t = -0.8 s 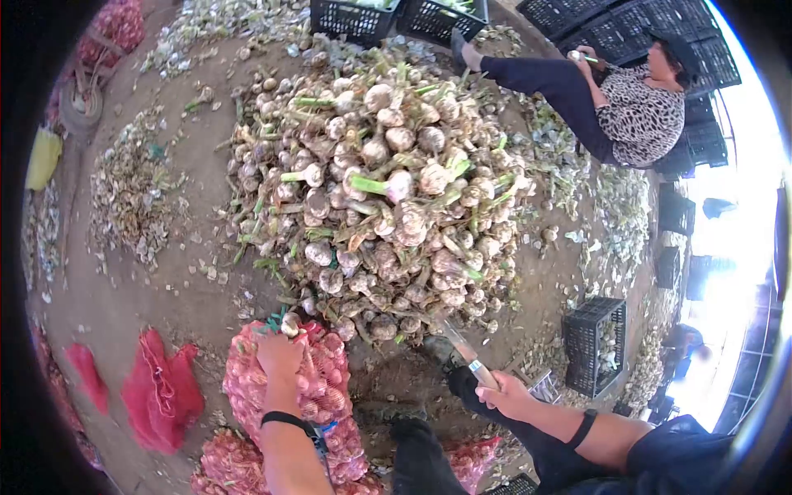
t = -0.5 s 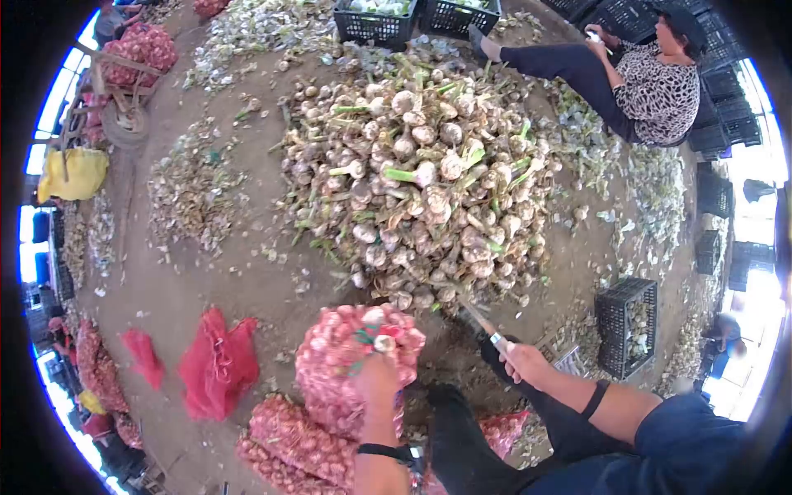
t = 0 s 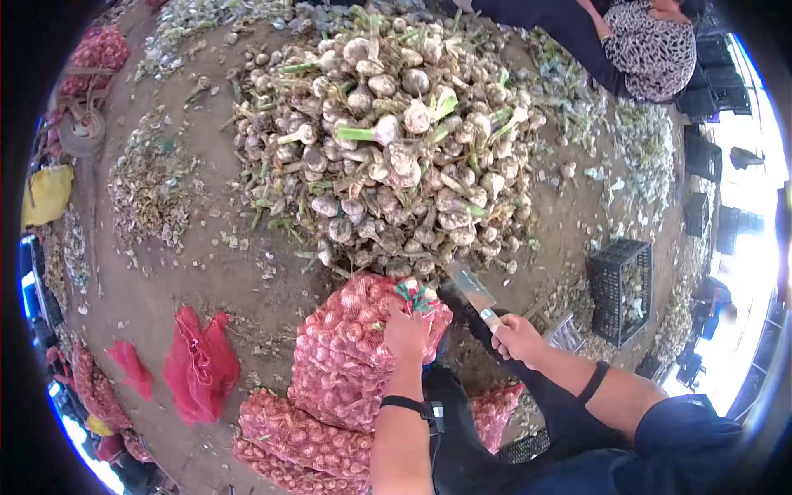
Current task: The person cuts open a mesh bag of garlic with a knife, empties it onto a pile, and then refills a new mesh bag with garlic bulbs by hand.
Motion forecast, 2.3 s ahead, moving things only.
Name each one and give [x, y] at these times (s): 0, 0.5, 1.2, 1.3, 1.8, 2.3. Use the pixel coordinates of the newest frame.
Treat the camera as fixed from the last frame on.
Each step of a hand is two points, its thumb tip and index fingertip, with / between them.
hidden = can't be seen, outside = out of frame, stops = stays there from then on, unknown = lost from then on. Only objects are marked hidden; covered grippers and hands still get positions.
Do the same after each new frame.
broad-bladed knife: [479, 298] [478, 286] [432, 297] [428, 296] [444, 296] [427, 298]
red mesh bag full of garlic: [358, 349] [370, 332] [381, 317] [380, 316] [391, 311] [391, 311]
green string tie: [415, 297] [422, 281] [407, 279] [405, 280] [409, 283] [390, 220]
left hand: [417, 313]/[403, 312] [413, 290]/[408, 289] [392, 277]/[397, 281] [395, 277]/[400, 281] [394, 281]/[398, 285] [379, 239]/[385, 243]
right hand: [493, 329]/[494, 332] [485, 311]/[492, 309] [452, 317]/[457, 323] [450, 316]/[455, 322] [459, 317]/[462, 324] [449, 314]/[452, 316]

